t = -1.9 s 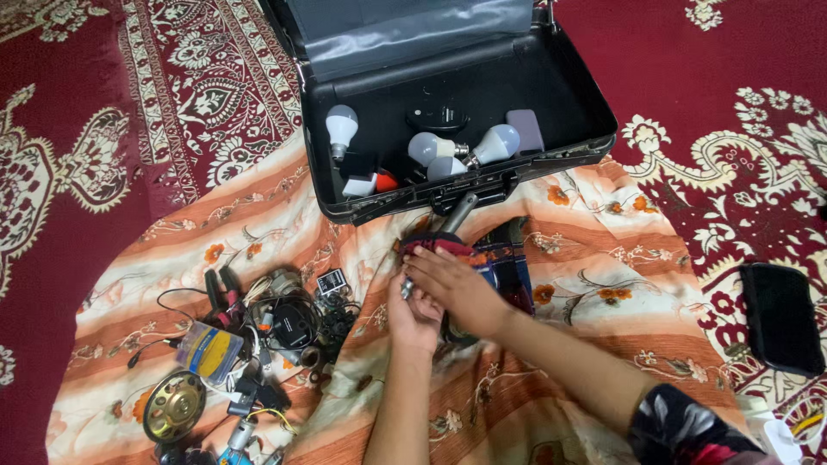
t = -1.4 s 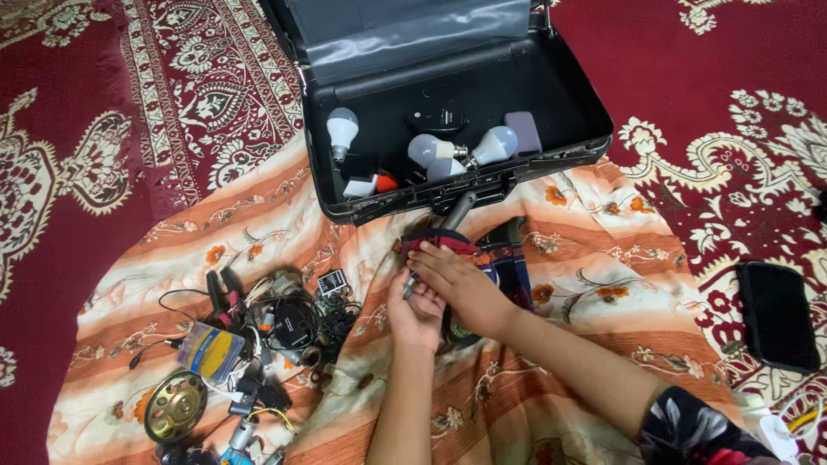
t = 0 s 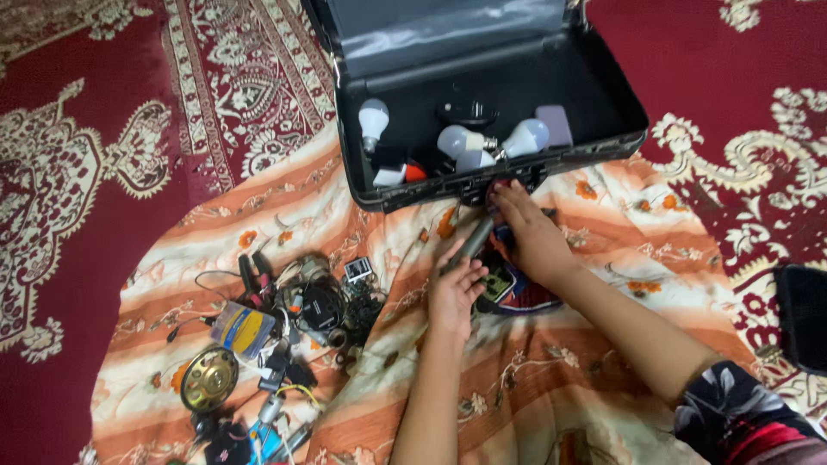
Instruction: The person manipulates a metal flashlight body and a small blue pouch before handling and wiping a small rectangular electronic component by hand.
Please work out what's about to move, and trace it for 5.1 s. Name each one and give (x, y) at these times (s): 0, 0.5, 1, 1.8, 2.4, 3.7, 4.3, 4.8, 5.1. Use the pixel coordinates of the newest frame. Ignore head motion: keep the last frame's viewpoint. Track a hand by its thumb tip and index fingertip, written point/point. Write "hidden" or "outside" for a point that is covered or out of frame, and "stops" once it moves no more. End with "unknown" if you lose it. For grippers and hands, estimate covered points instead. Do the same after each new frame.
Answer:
silver metal flashlight: (476, 240) (479, 231) (463, 241) (479, 227) (480, 260) (523, 234) (491, 265) (487, 276) (489, 269)
multicolored patterned cloth: (509, 265) (507, 256) (500, 268) (500, 273) (501, 280) (505, 281) (525, 261) (518, 272) (523, 266)
left hand: (465, 260)/(461, 241) (466, 260)/(459, 240) (457, 256)/(452, 248) (463, 253)/(458, 248) (479, 257)/(467, 249) (477, 270)/(478, 269) (496, 279)/(481, 284) (492, 284)/(470, 288) (497, 275)/(481, 275)
right hand: (497, 236)/(494, 197) (518, 232)/(498, 191) (499, 230)/(474, 211) (490, 239)/(468, 221) (487, 270)/(488, 239) (507, 252)/(509, 248) (533, 223)/(532, 218) (523, 231)/(523, 232) (533, 225)/(531, 225)

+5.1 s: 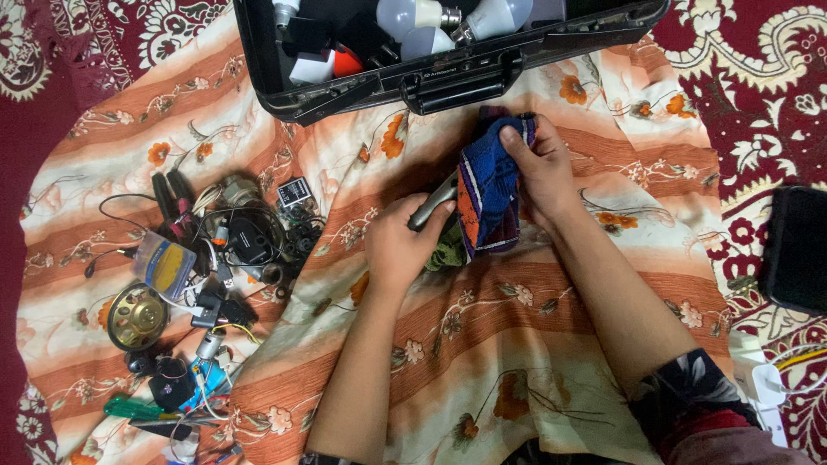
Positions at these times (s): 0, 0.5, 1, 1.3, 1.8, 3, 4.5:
silver metal flashlight: (445, 192) (447, 193) (443, 190) (450, 185) (462, 172) (470, 147) hidden
multicolored patterned cloth: (488, 189) (488, 189) (486, 188) (486, 190) (492, 181) (480, 205) (412, 240)
left hand: (450, 204)/(434, 199) (446, 206)/(432, 213) (442, 200)/(436, 203) (443, 196)/(447, 214) (459, 195)/(446, 179) (443, 211)/(436, 170) (465, 211)/(464, 192)
right hand: (508, 133)/(506, 132) (503, 130)/(497, 134) (499, 136)/(498, 123) (498, 132)/(495, 124) (528, 119)/(495, 124) (479, 144)/(468, 158) (260, 179)/(334, 187)

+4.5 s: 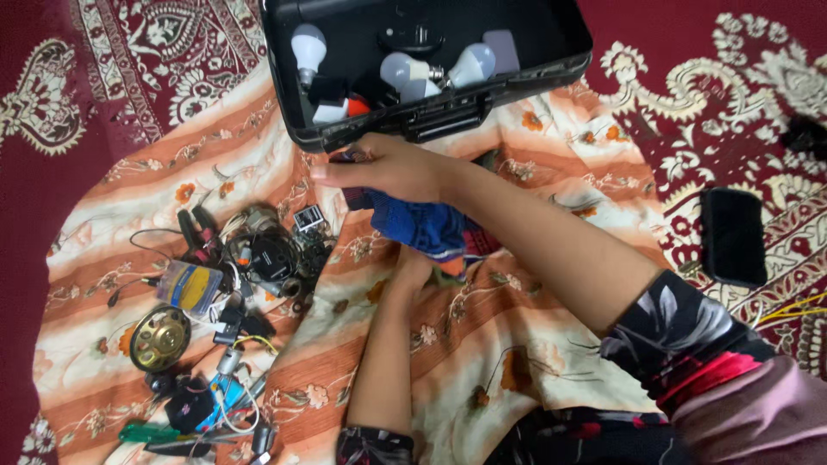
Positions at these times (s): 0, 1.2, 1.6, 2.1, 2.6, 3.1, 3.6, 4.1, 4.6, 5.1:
multicolored patterned cloth: (421, 222) (443, 207) (447, 212) (445, 211) (447, 208) (441, 211) (426, 228) (435, 232) (439, 222) (431, 210)
left hand: (447, 234)/(443, 222) (422, 215)/(429, 204) (407, 218)/(410, 206) (423, 228)/(427, 214) (421, 226)/(422, 212) (421, 218)/(414, 201) (444, 221)/(430, 199) (443, 226)/(441, 209) (448, 236)/(454, 230) (474, 227)/(477, 221)
right hand: (321, 176)/(361, 192) (312, 191)/(333, 183) (341, 197)/(365, 185) (344, 195)/(366, 183) (351, 193)/(369, 183) (345, 194)/(365, 176) (374, 195)/(381, 194) (400, 184)/(395, 171) (364, 224)/(361, 209) (385, 183)/(396, 175)

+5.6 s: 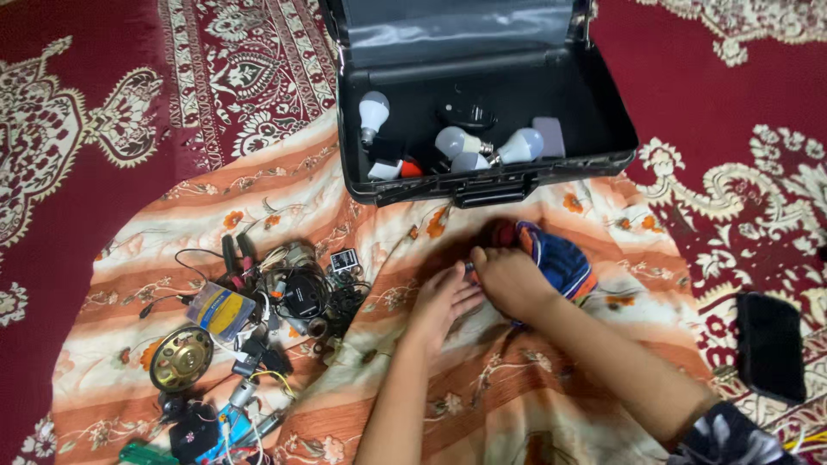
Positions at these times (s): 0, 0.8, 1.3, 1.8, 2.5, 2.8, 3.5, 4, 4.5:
silver metal flashlight: hidden hidden (486, 241) (485, 221) (499, 227) (498, 228) (490, 239) (493, 240) (479, 231)
multicolored patterned cloth: (549, 258) (520, 249) (516, 248) (517, 243) (508, 255) (507, 257) (489, 273) (498, 267) (484, 283)
left hand: (460, 262)/(468, 263) (437, 277)/(443, 278) (487, 293)/(486, 272) (491, 253)/(489, 257) (482, 270)/(477, 247) (482, 261)/(482, 255) (473, 260)/(473, 262) (479, 263)/(478, 265) (473, 264)/(468, 263)
right hand: (484, 282)/(484, 263) (496, 295)/(478, 264) (548, 224)/(509, 225) (576, 206)/(516, 202) (518, 229)/(507, 224) (511, 236)/(497, 232) (490, 247)/(480, 239) (515, 228)/(495, 232) (479, 250)/(467, 248)

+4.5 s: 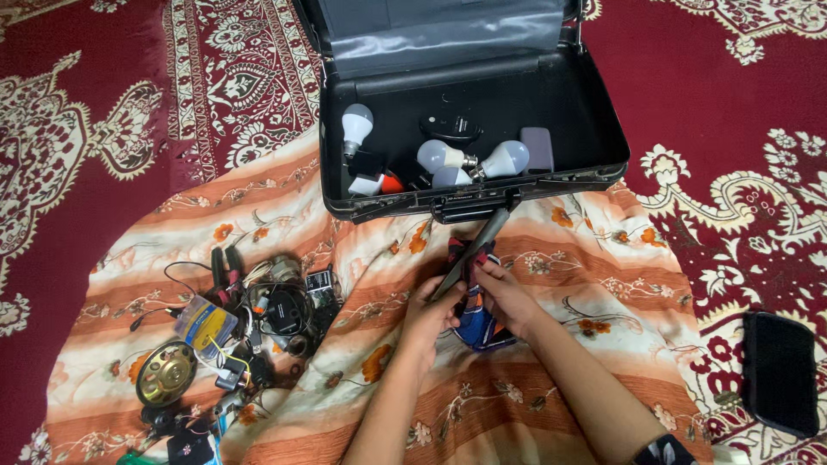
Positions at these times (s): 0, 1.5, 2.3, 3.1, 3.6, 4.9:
silver metal flashlight: (473, 249) (461, 261) (490, 273) (472, 284) (460, 273) (476, 285)
multicolored patterned cloth: (478, 304) (475, 310) (497, 293) (481, 299) (462, 297) (492, 279)
left hand: (463, 286)/(460, 283) (454, 291)/(456, 283) (437, 293)/(448, 298) (426, 304)/(438, 308) (445, 302)/(453, 311) (431, 293)/(448, 312)
right hand: (474, 269)/(462, 266) (471, 272)/(461, 271) (516, 259)/(499, 252) (502, 250)/(480, 250) (453, 290)/(446, 296) (535, 237)/(501, 238)

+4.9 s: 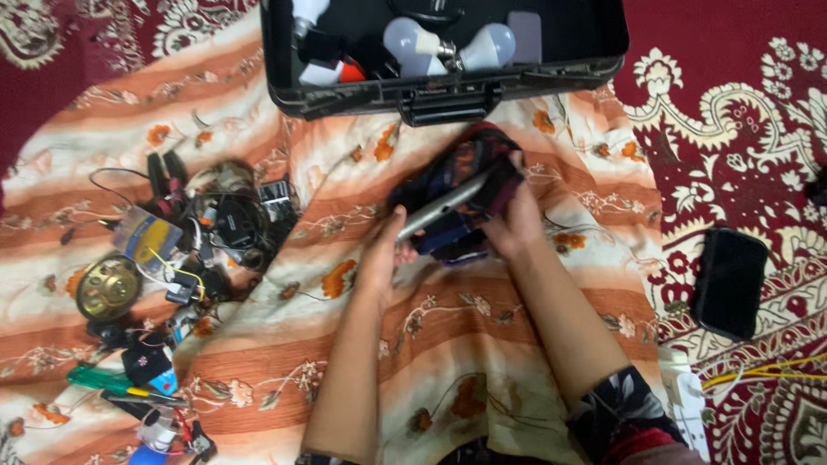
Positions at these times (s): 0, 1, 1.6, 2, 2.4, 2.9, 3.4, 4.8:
silver metal flashlight: (448, 203) (404, 191) (417, 190) (425, 200) (420, 196) (428, 194) (420, 189) (423, 187)
multicolored patterned cloth: (465, 196) (434, 219) (438, 215) (435, 222) (432, 222) stops
right hand: (517, 151)/(479, 150) (435, 208)/(419, 197) (456, 207)/(434, 174) (446, 206)/(448, 177) (421, 230)/(414, 213) (431, 205)/(425, 201) (427, 215)/(418, 200) (432, 207)/(424, 198)

